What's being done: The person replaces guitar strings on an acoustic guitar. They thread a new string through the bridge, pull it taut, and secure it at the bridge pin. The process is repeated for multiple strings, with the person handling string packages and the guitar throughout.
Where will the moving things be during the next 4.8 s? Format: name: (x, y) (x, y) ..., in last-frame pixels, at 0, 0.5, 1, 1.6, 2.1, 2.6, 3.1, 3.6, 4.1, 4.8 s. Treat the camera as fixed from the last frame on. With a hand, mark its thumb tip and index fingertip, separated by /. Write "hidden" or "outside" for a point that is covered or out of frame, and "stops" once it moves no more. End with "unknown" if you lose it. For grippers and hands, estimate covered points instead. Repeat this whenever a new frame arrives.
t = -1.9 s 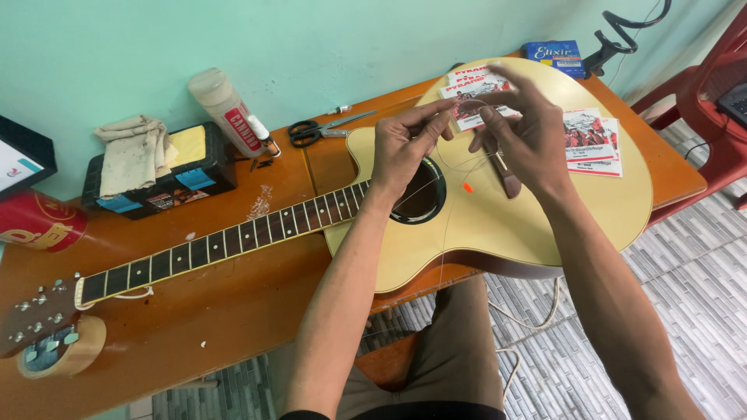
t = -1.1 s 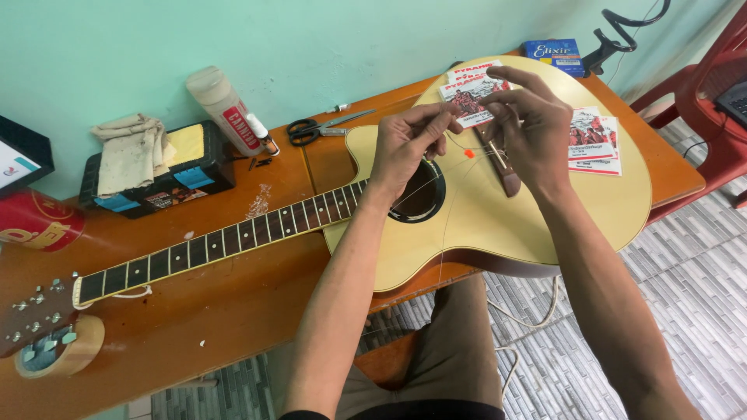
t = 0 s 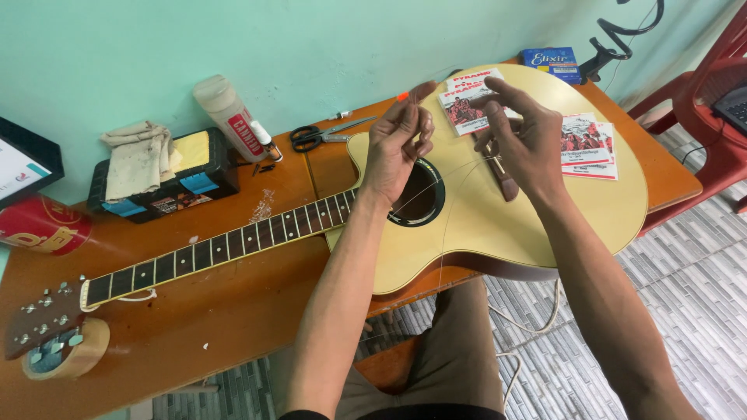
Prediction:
guitar string with orange tag: (453, 112) (454, 105) (456, 98) (450, 43) (412, 37) (320, 166) (241, 223) (282, 303) (237, 346) (245, 291)
left hand: (416, 107)/(434, 89) (413, 106)/(451, 90) (422, 110)/(443, 94) (411, 105)/(430, 89) (378, 122)/(393, 113) (166, 223)/(160, 199) outside (201, 222)/(220, 189) (257, 202)/(260, 179) (222, 205)/(226, 196)
right hand: (490, 104)/(485, 81) (489, 104)/(495, 69) (496, 106)/(484, 89) (506, 96)/(496, 88) (503, 100)/(499, 97) (507, 96)/(501, 102) (503, 96)/(504, 109) (421, 140)/(425, 147) (342, 180)/(348, 181) (277, 191)/(274, 180)

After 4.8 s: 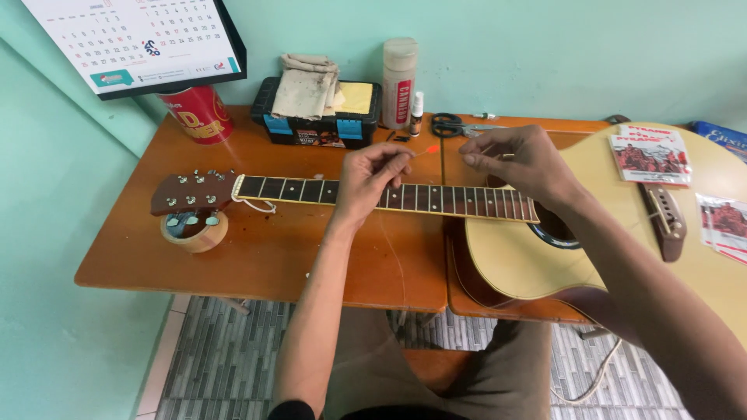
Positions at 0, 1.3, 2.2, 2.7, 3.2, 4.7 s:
guitar string with orange tag: (392, 243) (382, 222) (451, 247) (497, 288) (563, 238) (564, 238)
black bridge pin: hidden (408, 145) (590, 119) outside (690, 210) (689, 214)
left hand: (408, 158)/(413, 151) (368, 151)/(378, 149) (461, 142)/(467, 140) (703, 172)/(704, 172) (672, 198)/(664, 207) (667, 203)/(654, 206)
right hand: (467, 165)/(464, 154) (406, 147)/(403, 143) (600, 121)/(594, 119) outside (690, 214)/(694, 204) (697, 214)/(704, 200)

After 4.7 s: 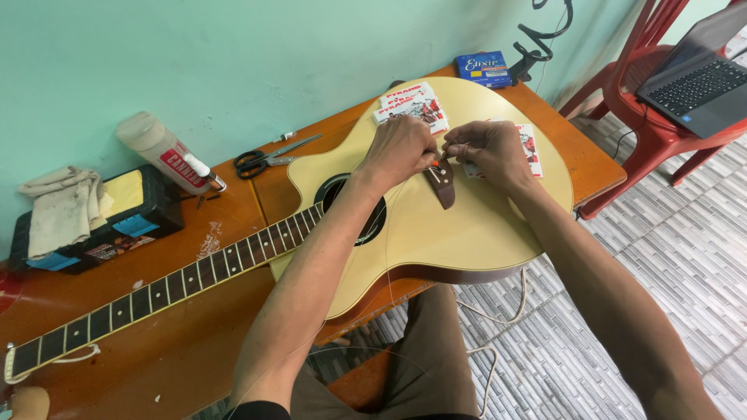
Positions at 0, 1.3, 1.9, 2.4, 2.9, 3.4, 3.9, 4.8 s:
guitar string with orange tag: (373, 222) (369, 223) (371, 223) (372, 224) (374, 224) (375, 226) (356, 251) (300, 280)
left hand: (430, 151)/(423, 158) (423, 150)/(426, 158) (424, 151)/(427, 159) (428, 151)/(427, 159) (428, 152)/(421, 162) (427, 153)/(420, 163) (411, 140)/(401, 154) (397, 129)/(383, 145)
right hand: (449, 152)/(449, 137) (439, 157)/(437, 148) (440, 151)/(437, 148) (446, 151)/(439, 150) (446, 151)/(439, 149) (444, 154)/(439, 155) stops

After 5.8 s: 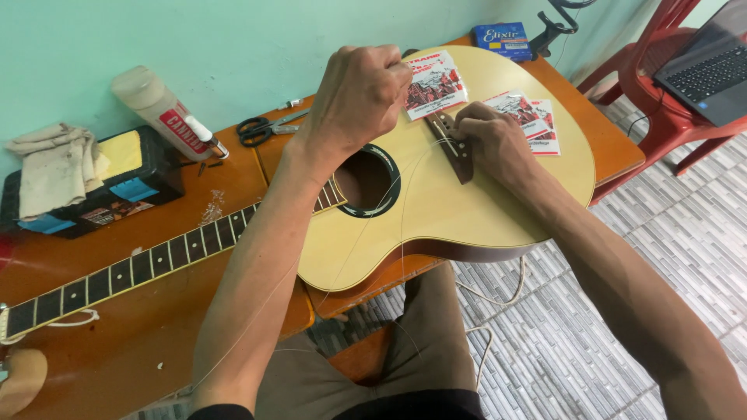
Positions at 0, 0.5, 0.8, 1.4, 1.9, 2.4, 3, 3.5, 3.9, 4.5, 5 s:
guitar string with orange tag: (298, 262) (276, 263) (340, 254) (362, 236) (361, 236) (328, 201) (225, 220) (264, 209) (277, 206) (268, 234) (374, 245)
left hand: (396, 75)/(379, 94) (401, 55)/(392, 76) (443, 105)/(440, 105) (442, 129)/(444, 129) (437, 123)/(448, 131) (394, 146)/(398, 151) (247, 200)/(260, 201) (297, 150)/(305, 144) (340, 166)/(334, 153) (284, 164)/(295, 151) (299, 352)/(323, 357)
right hand: (466, 132)/(454, 138) (477, 131)/(458, 135) (473, 128)/(456, 131) (476, 131)/(463, 141) (467, 133)/(454, 139) (477, 125)/(454, 131) (485, 122)/(463, 120) (507, 112)/(526, 85) (497, 126)/(525, 88) (499, 123)/(538, 76) (499, 119)/(545, 79)

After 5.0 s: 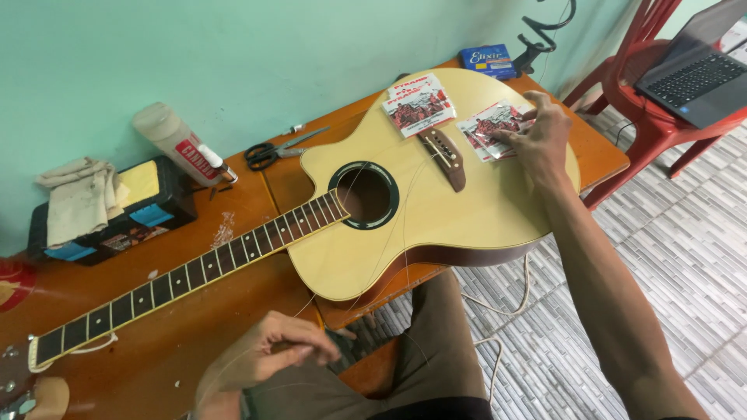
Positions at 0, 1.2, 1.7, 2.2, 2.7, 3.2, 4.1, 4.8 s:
red and white Pyramid string packet: (493, 128) (498, 132) (474, 93) (418, 113) (423, 113) (428, 118) stops
left hand: (314, 355)/(337, 358) (393, 150)/(412, 132) (401, 132)/(408, 120) (411, 134)/(408, 131) (402, 131)/(400, 126) (405, 138)/(401, 120) (418, 140)/(414, 139) (424, 154)/(416, 153)
right hand: (489, 132)/(528, 94) (508, 135)/(529, 109) (476, 96)/(487, 89) (450, 107)/(450, 95) (447, 117)/(452, 75) (451, 130)/(464, 56) (454, 106)/(473, 65) (455, 105)/(461, 86)

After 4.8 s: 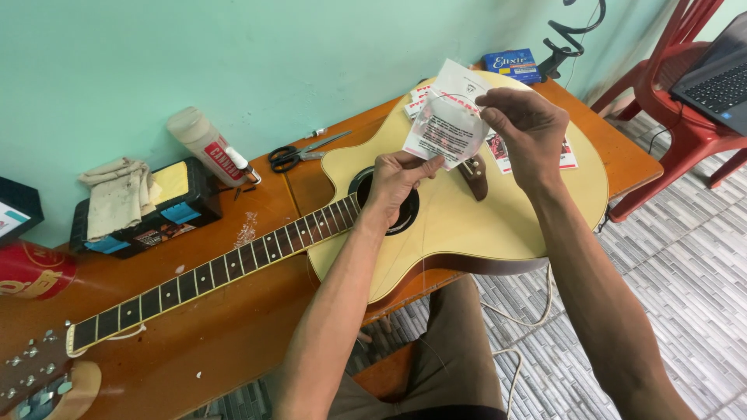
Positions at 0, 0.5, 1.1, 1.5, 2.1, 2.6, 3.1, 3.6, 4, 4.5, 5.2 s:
red and white Pyramid string packet: (446, 126) (442, 119) (461, 128) (462, 130) (429, 110) (416, 108) (412, 107) (432, 79) (423, 107) (411, 115) (411, 115)
coiled guitar string with pink tag: (455, 119) (446, 110) (472, 116) (475, 117) (573, 92) (534, 99) (511, 130) (500, 80) (470, 59) (453, 88) (424, 102)
left hand: (446, 159)/(437, 159) (440, 156)/(433, 158) (458, 153)/(453, 154) (453, 152)/(444, 183) (382, 145)/(400, 116) (415, 140)/(402, 117) (415, 142)/(397, 119) (395, 139)/(395, 119) (379, 148)/(388, 128) (385, 147)/(395, 130) (408, 135)/(387, 118)
right hand: (479, 111)/(486, 92) (482, 108)/(479, 88) (489, 108)/(485, 98) (489, 101)/(485, 96) (548, 90)/(563, 73) (497, 107)/(522, 86) (474, 123)/(468, 100) (485, 82)/(478, 87) (457, 82)/(462, 89) (445, 84)/(443, 69) (443, 103)/(444, 100)

